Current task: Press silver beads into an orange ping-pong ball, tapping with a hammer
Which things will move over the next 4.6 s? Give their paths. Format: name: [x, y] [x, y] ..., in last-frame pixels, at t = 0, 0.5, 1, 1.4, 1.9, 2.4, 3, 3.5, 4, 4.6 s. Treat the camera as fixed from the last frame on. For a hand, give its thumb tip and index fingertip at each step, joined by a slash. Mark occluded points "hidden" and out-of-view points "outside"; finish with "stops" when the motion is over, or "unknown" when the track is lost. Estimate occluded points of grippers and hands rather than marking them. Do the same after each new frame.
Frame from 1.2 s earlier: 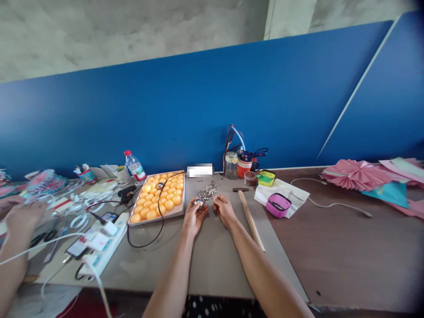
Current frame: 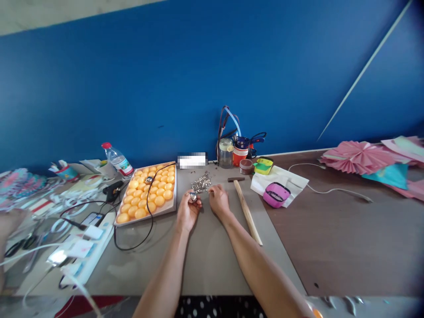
left hand: [191, 193]/[193, 191] [190, 197]/[187, 188] [194, 196]/[192, 187] [197, 198]/[194, 187] stops
right hand: [213, 193]/[209, 193] [208, 190]/[208, 191] [201, 195]/[201, 193] [201, 197]/[200, 197] [202, 198]/[202, 198] [202, 198]/[203, 196] [201, 198]/[203, 197] [207, 194]/[209, 193] [204, 193]/[206, 195] [232, 195]/[229, 193]

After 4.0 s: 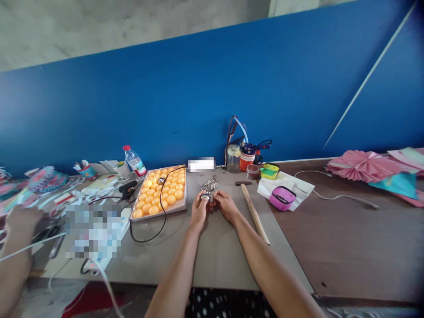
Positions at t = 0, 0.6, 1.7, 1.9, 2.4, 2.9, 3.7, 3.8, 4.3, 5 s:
wooden-handled hammer: [254, 211] [251, 207] [228, 204] [229, 206] [238, 207] [236, 211] [234, 214] [233, 209] stops
right hand: [213, 195]/[214, 197] [239, 198]/[237, 196] [229, 209]/[224, 205] [228, 210]/[224, 206] [232, 205]/[232, 205] [228, 207]/[227, 210] [228, 210]/[227, 214] [228, 209]/[226, 209] [229, 210]/[228, 213] [226, 208]/[230, 209]

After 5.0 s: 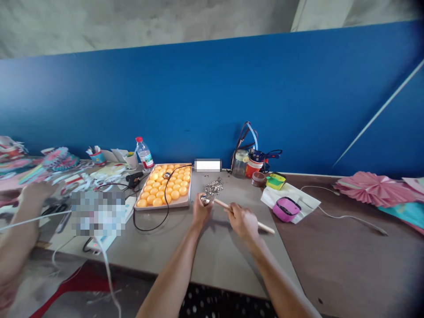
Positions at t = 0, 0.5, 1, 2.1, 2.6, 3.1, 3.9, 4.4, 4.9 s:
right hand: [228, 209]/[232, 211] [229, 210]/[233, 212] [231, 207]/[233, 209] [232, 206]/[234, 207] [234, 209]/[234, 210] [236, 205]/[235, 206] [240, 207]/[237, 206] [238, 204]/[237, 206] [236, 204]/[235, 205]

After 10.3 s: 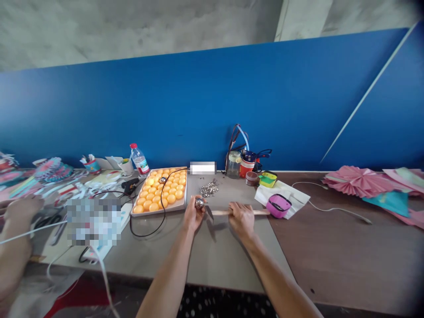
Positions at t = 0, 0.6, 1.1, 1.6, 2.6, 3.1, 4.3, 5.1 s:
wooden-handled hammer: [238, 212] [238, 214] [238, 213] [238, 214] [240, 213] [243, 212] [263, 211] [263, 211]
right hand: [233, 210]/[230, 210] [231, 209]/[228, 206] [232, 208]/[229, 206] [232, 209]/[229, 208] [233, 211]/[230, 207] [225, 213]/[233, 202] [219, 215]/[216, 211] [217, 196]/[214, 193]

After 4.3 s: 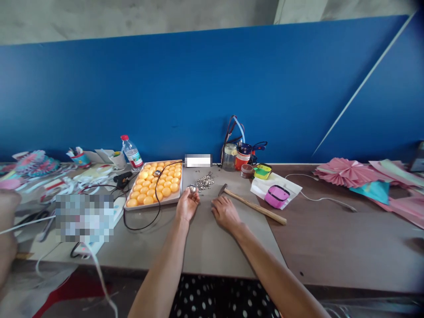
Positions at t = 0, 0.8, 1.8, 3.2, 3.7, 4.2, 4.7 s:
ping-pong ball studded with silver beads: [192, 189] [194, 190] [194, 188] [202, 189] stops
left hand: [190, 188]/[192, 189] [191, 188]/[193, 189] [193, 187]/[193, 187] [203, 192]/[200, 186] stops
right hand: [214, 207]/[212, 203] [212, 189]/[209, 186] [211, 182]/[212, 187] [205, 193]/[207, 194] stops

